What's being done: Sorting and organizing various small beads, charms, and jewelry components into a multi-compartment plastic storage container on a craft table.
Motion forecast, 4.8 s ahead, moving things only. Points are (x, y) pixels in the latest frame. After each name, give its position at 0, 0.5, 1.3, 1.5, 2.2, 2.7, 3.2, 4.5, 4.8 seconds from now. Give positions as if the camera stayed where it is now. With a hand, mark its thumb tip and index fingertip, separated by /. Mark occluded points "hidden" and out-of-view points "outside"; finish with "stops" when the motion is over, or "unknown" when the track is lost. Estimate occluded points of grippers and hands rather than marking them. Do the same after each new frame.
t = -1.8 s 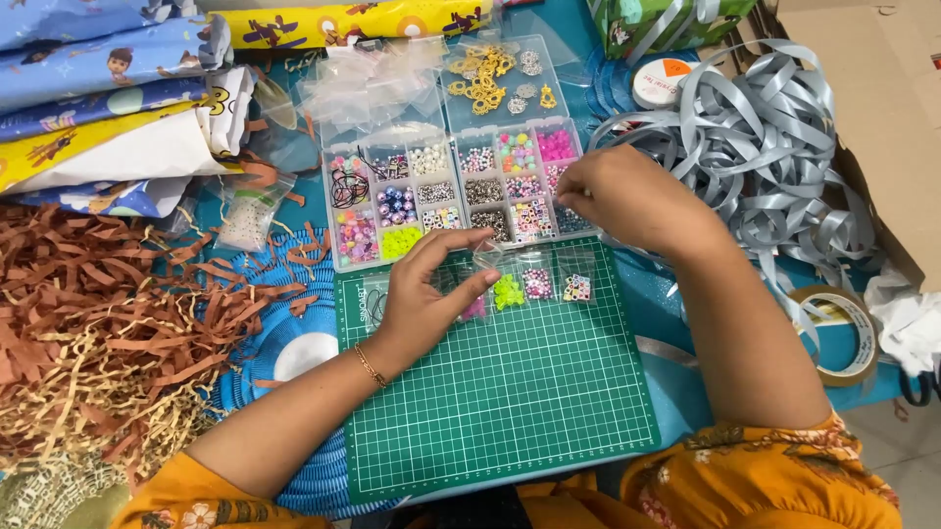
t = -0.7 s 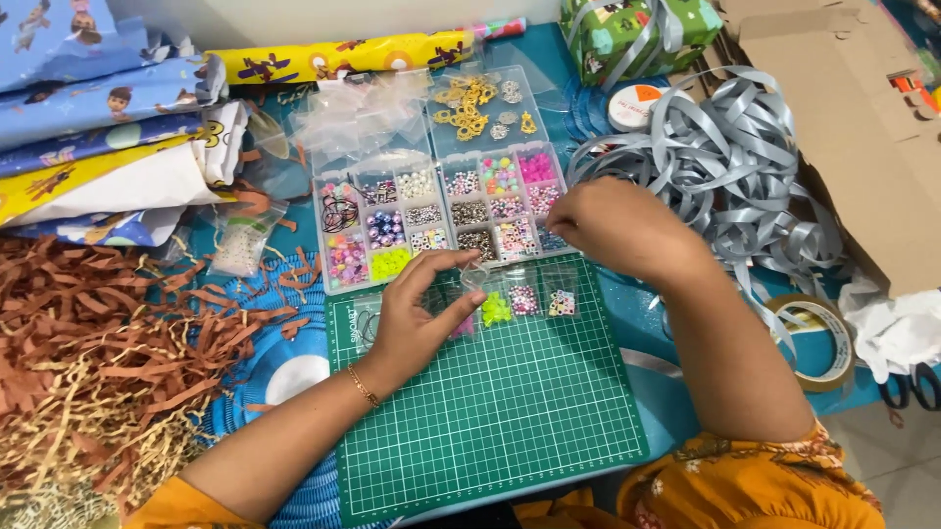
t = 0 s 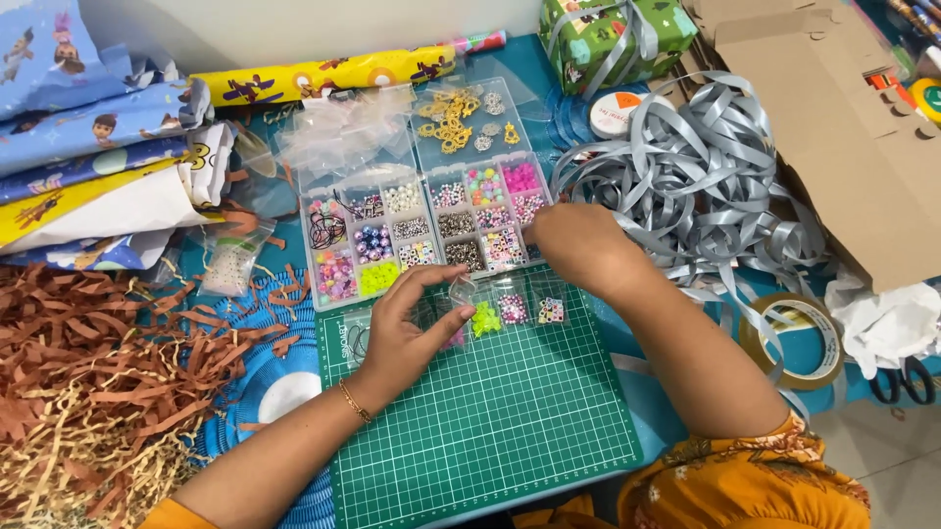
right hand: (549, 236)/(538, 238) (542, 240)/(545, 239) (557, 234)/(560, 245) (539, 227)/(540, 228) (463, 282)/(458, 281) (463, 285)/(466, 284) (465, 291)/(468, 285) (546, 239)/(536, 244) (532, 249)/(537, 243)

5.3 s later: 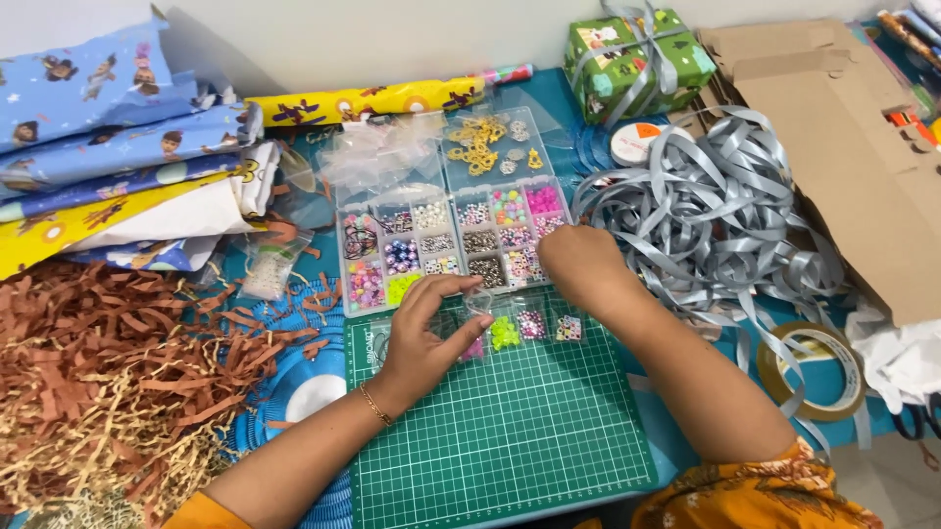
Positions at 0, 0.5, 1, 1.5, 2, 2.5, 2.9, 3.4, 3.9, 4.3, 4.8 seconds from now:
small clear zip bag of blue beads: (478, 304) (478, 302) (480, 304) (479, 306) (421, 256) (386, 232) (444, 270) (465, 289) (464, 283) (465, 283) (475, 294)
left hand: (489, 317)/(478, 284) (488, 314)/(479, 280) (491, 319)/(478, 283) (490, 318)/(477, 283) (433, 266)/(420, 239) (403, 241)/(382, 207) (459, 279)/(446, 244) (481, 305)/(467, 267) (476, 299)/(462, 263) (477, 298)/(462, 262) (488, 313)/(477, 274)
right hand: (560, 266)/(559, 261) (543, 254)/(538, 257) (481, 289)/(467, 288) (486, 295)/(473, 291) (484, 330)/(466, 327) (432, 404)/(429, 403) (470, 286)/(462, 278) (476, 277)/(469, 273) (574, 290)/(579, 300) (560, 303)/(560, 315) (502, 282)/(507, 281)

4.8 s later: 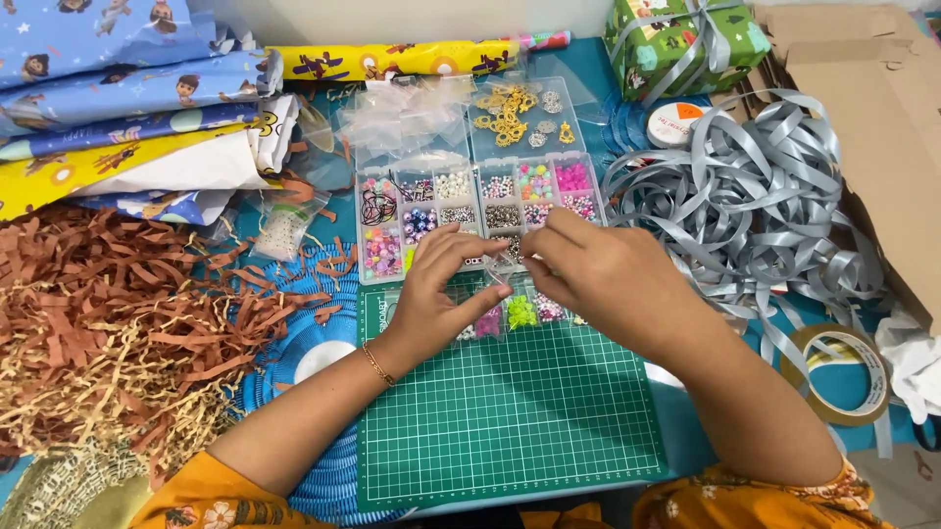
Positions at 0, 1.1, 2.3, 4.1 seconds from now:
small clear zip bag of blue beads: (500, 269) (490, 277) (551, 296) (529, 326)
left hand: (512, 289)/(504, 248) (489, 256)/(490, 251) (510, 385)/(529, 325) (515, 528)/(532, 463)
right hand: (533, 258)/(538, 258) (508, 261)/(500, 264) (571, 276)/(564, 280) (486, 125)/(478, 115)

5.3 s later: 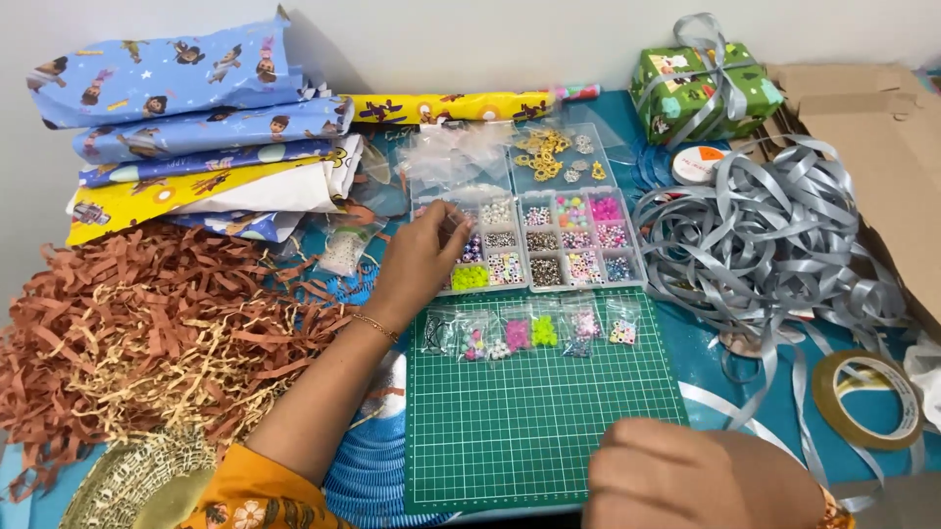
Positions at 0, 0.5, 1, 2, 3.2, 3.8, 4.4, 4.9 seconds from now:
small clear zip bag for metallic beads: (459, 220) (458, 217) (486, 217) (484, 223) (488, 213) (474, 203) (487, 223) (494, 231)
left hand: (470, 227)/(461, 231) (472, 226)/(461, 206) (473, 221)/(494, 200) (482, 234)/(475, 244) (499, 223)/(494, 189) (489, 220)/(474, 184) (498, 238)/(486, 203) (504, 250)/(498, 209)
right hand: (589, 496)/outside (560, 492)/outside (489, 238)/(494, 231) (497, 221)/(505, 227) (494, 226)/(487, 229) (557, 183)/(545, 168) (593, 229)/(580, 225) (546, 239)/(549, 245)

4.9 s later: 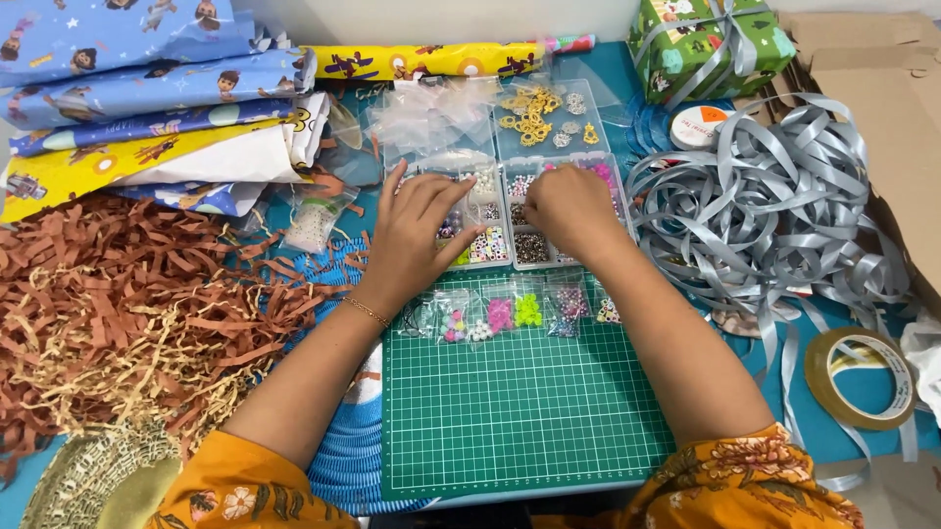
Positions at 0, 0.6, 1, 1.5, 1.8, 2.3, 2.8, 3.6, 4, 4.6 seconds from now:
small clear zip bag for metallic beads: (472, 206) (477, 215) (476, 214) (476, 214) (469, 208) (457, 196) (472, 211) (468, 215) (469, 216) (437, 183)
left hand: (483, 226)/(475, 181) (488, 232)/(482, 187) (487, 233)/(481, 186) (486, 232)/(480, 187) (487, 228)/(475, 182) (476, 218)/(462, 173) (485, 230)/(477, 187) (481, 232)/(475, 187) (480, 233)/(476, 189) (448, 194)/(444, 165)
right hand: (531, 211)/(534, 217) (495, 208)/(492, 203) (492, 208)/(497, 203) (490, 206)/(498, 201) (511, 187)/(505, 188) (521, 217)/(527, 217) (512, 199)/(510, 201) (482, 215)/(483, 206) (483, 218)/(483, 205) (520, 181)/(522, 175)

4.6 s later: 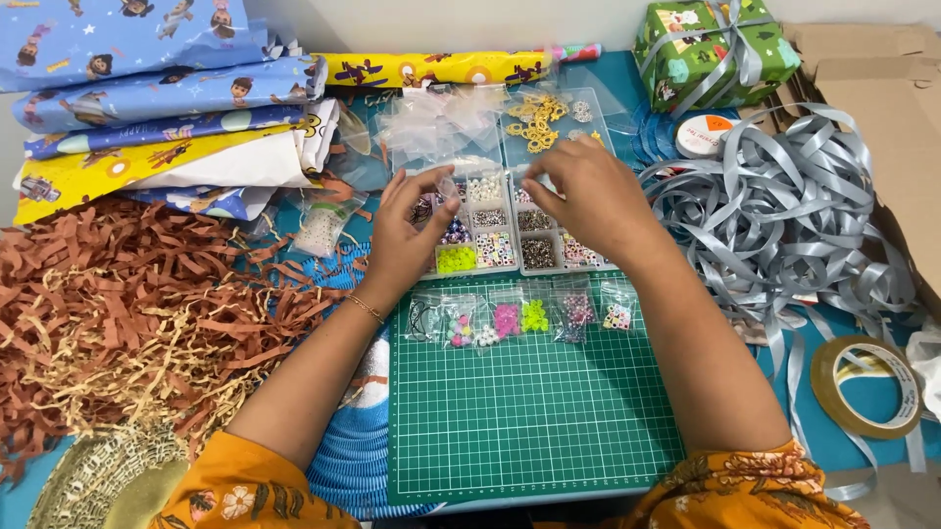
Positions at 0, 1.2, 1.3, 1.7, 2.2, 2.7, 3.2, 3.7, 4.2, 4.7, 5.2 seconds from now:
small clear zip bag for metallic beads: (445, 190) (463, 199) (467, 200) (467, 200) (469, 205) (479, 212) (481, 221) (480, 220) (477, 221) (458, 194) (458, 194)
left hand: (456, 200)/(452, 172) (475, 218)/(464, 174) (479, 220)/(468, 177) (481, 221)/(469, 176) (483, 225)/(476, 181) (493, 232)/(485, 187) (493, 235)/(490, 194) (490, 236)/(487, 195) (489, 235)/(486, 195) (473, 209)/(460, 171) (473, 209)/(460, 171)
right hand: (528, 188)/(529, 182) (545, 220)/(547, 222) (542, 216)/(546, 223) (534, 223)/(542, 226) (541, 217)/(543, 216) (537, 200)/(534, 198) (501, 219)/(504, 217) (501, 218)/(504, 215) (497, 218)/(497, 214) (541, 211)/(542, 212) (544, 217)/(545, 208)

